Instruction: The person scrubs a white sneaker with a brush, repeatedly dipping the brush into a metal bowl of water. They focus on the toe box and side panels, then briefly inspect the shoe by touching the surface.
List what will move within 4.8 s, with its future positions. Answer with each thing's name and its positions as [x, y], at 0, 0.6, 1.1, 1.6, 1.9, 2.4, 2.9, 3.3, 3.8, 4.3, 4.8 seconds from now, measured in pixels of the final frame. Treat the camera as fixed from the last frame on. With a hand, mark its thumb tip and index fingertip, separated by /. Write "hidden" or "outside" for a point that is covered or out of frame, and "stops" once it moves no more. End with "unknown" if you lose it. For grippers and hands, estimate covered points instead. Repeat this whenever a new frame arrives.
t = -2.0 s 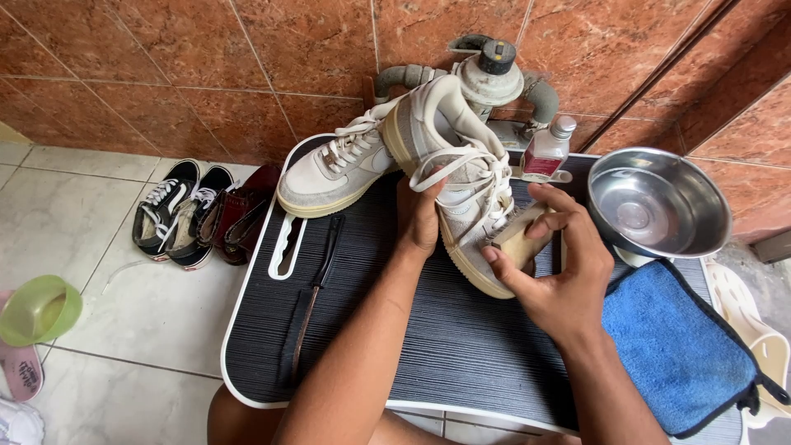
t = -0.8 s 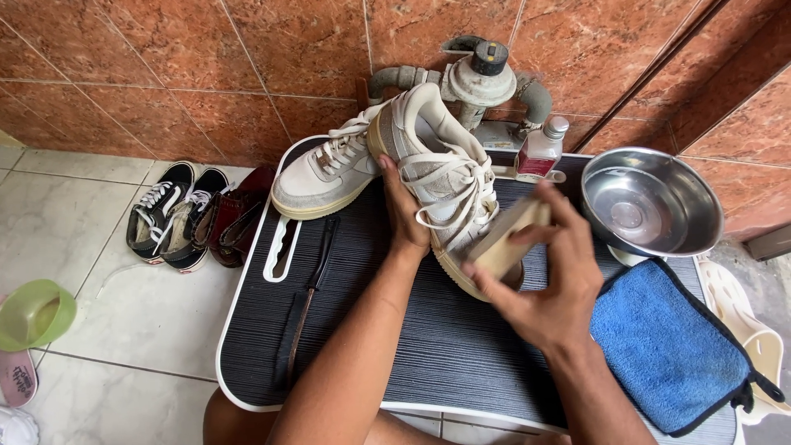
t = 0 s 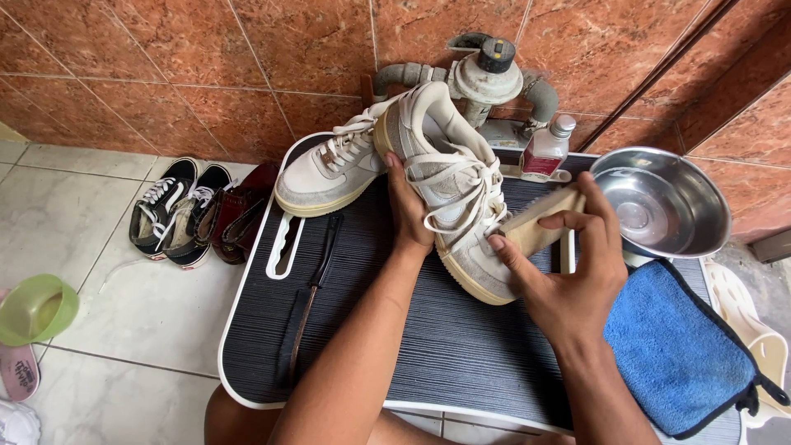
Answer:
white and grey sneaker: [455, 192] [454, 193] [455, 193] [451, 190] [453, 190] [463, 189] [467, 190] [473, 199] stops
wooden block scrub brush: [539, 220] [534, 221] [520, 234] [537, 228] [543, 232] [538, 254] [527, 243] [551, 214] [542, 222] [534, 237] [544, 237]
left hand: [383, 157]/[408, 119] [384, 159]/[407, 121] [385, 158]/[411, 125] [386, 161]/[411, 126] [385, 159]/[413, 125] [406, 151]/[423, 126] [415, 151]/[439, 132] [423, 153]/[442, 132] [425, 153]/[448, 146] [423, 153]/[437, 126] [426, 152]/[445, 132]
right hand: [492, 241]/[547, 222] [516, 238]/[552, 225] [495, 256]/[540, 230] [511, 246]/[560, 220] [531, 251]/[567, 231] [527, 277]/[559, 242] [484, 281]/[487, 216] [542, 245]/[540, 170] [512, 255]/[505, 172] [499, 277]/[490, 224] [512, 275]/[503, 222]

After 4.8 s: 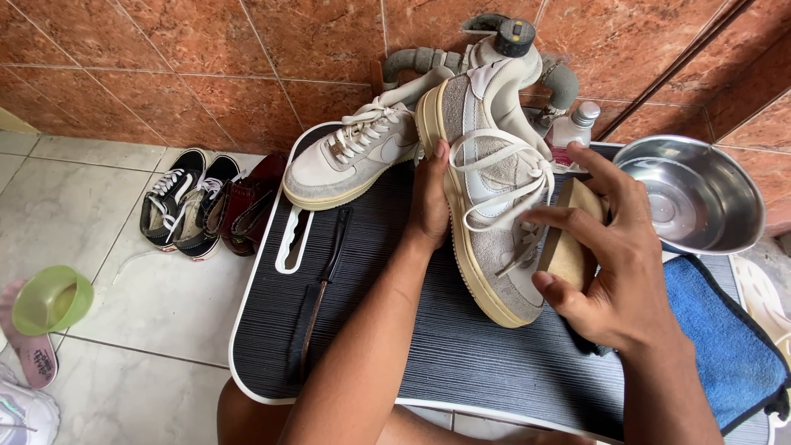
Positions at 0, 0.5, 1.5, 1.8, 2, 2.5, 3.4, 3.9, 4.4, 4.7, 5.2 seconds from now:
wooden block scrub brush: [570, 235] [583, 212] [550, 184] [531, 215] [526, 245] [556, 225] [670, 193] [765, 155] [532, 252] [518, 246] [549, 187]
left hand: [441, 142]/[461, 121] [441, 143]/[464, 125] [454, 143]/[480, 130] [455, 143]/[476, 130] [445, 147]/[461, 126] [447, 149]/[453, 122] [442, 144]/[458, 119] [442, 142]/[452, 116] [447, 146]/[453, 118] [453, 148]/[461, 123] [452, 146]/[478, 146]
right hand: [535, 275]/[524, 218] [571, 241]/[567, 156] [487, 208]/[555, 170] [479, 243]/[547, 203] [479, 270]/[536, 218] [514, 246]/[569, 205] [630, 204]/[669, 176] outside/[782, 124] [485, 298]/[523, 252] [479, 293]/[511, 248] [492, 207]/[539, 161]

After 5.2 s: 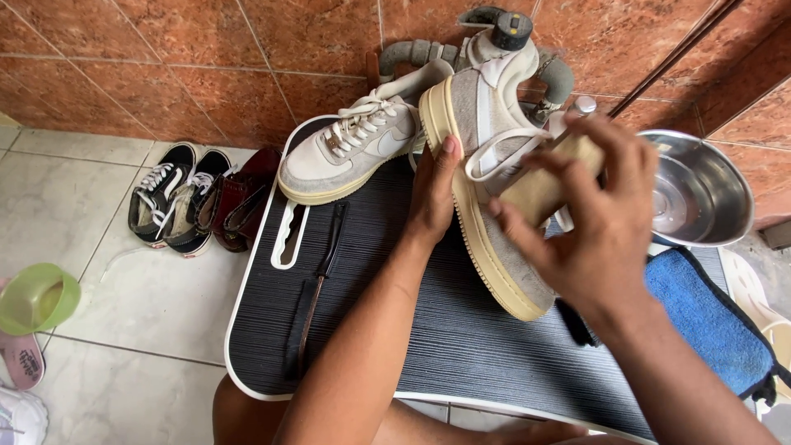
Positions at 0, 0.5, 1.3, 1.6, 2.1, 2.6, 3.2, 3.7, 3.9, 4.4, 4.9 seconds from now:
wooden block scrub brush: [546, 180] [475, 265] [508, 261] [548, 162] [494, 256] [504, 288] [514, 294] [499, 275] [542, 176] [556, 163] [526, 164]
left hand: [447, 141]/[473, 141] [446, 141]/[463, 140] [441, 152]/[451, 132] [443, 144]/[457, 125] [439, 143]/[465, 148] [439, 145]/[457, 131] [437, 146]/[452, 127] [439, 141]/[469, 129] [440, 145]/[457, 127] [441, 145]/[465, 140] [445, 144]/[461, 129]
right hand: [489, 201]/[536, 155] [441, 298]/[445, 258] [469, 301]/[482, 253] [507, 163]/[554, 130] [458, 291]/[476, 251] [466, 328]/[480, 283] [477, 314]/[497, 281] [466, 304]/[482, 264] [493, 198]/[533, 155] [502, 164]/[550, 133] [470, 174]/[524, 136]

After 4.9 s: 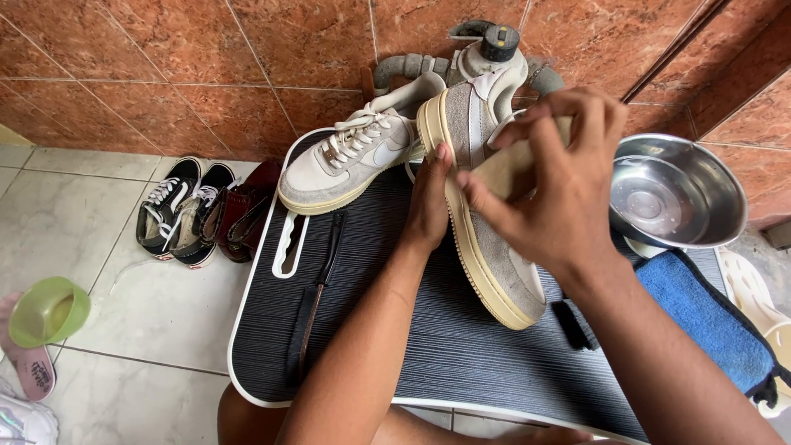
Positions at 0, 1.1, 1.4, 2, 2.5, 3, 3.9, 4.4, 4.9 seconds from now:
wooden block scrub brush: [513, 168] [529, 228] [509, 249] [572, 146] [531, 189] [553, 164] [554, 208] [554, 208] [550, 225]
right hand: [459, 179]/[511, 141] [491, 247]/[539, 195] [469, 278]/[495, 229] [522, 143]/[596, 115] [487, 216]/[525, 157] [506, 171]/[567, 136] [514, 240]/[508, 161] [516, 233]/[512, 173] [515, 258]/[507, 190]

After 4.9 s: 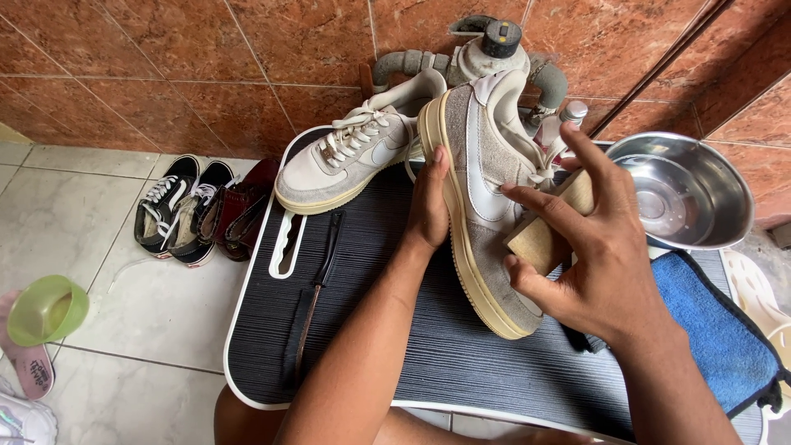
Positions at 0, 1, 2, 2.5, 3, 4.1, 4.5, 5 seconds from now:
white and grey sneaker: [489, 200] [497, 204] [499, 203] [500, 202] [494, 180] [464, 202] [464, 193] [451, 197]
wooden block scrub brush: [551, 227] [556, 138] [536, 237] [593, 192] [614, 226] [560, 234] [521, 213] [502, 182]
left hand: [437, 151]/[457, 132] [452, 153]/[454, 185] [455, 158]/[463, 134] [456, 158]/[465, 149] [446, 166]/[423, 121] [405, 193]/[393, 166] [413, 198]/[397, 160] [423, 197]/[400, 166]
right hand: [515, 260]/[507, 191] [507, 150]/[554, 107] [490, 264]/[514, 217] [544, 188]/[586, 169] [589, 236]/[625, 200] [527, 230]/[567, 207] [483, 218]/[527, 185] [464, 160]/[512, 158]

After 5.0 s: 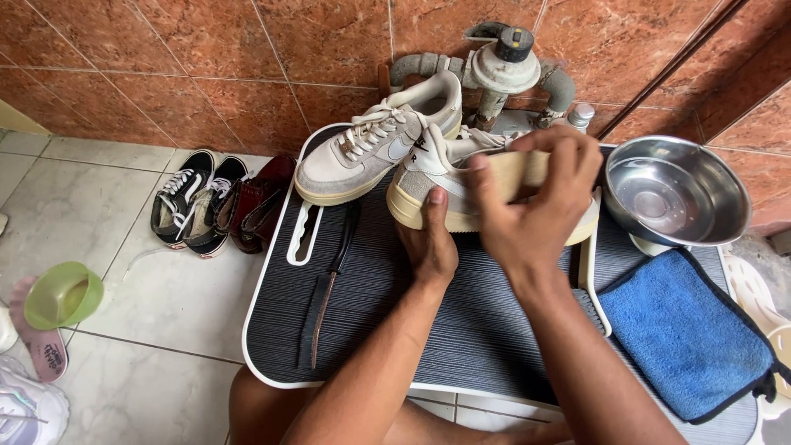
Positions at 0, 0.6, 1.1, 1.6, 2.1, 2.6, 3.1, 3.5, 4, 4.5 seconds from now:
white and grey sneaker: [463, 192] [487, 207] [464, 202] [462, 201] [456, 190] [463, 189] [476, 190] [481, 191] stops
wooden block scrub brush: [517, 174] [474, 192] [504, 176] [505, 184] [503, 189] [513, 201] [557, 209] [678, 180] [679, 178] [695, 174]
left hand: [438, 190]/[416, 162] [439, 196]/[412, 174] [441, 199]/[418, 168] [434, 198]/[415, 172] [425, 199]/[404, 172] stops
right hand: [482, 152]/[525, 152] [429, 188]/[474, 161] [464, 167]/[502, 150] [465, 176]/[508, 158] [468, 183]/[503, 163] [472, 200]/[511, 176] [510, 223]/[549, 159] [632, 195]/[669, 163] [636, 186]/[664, 162] [653, 178]/[684, 154]

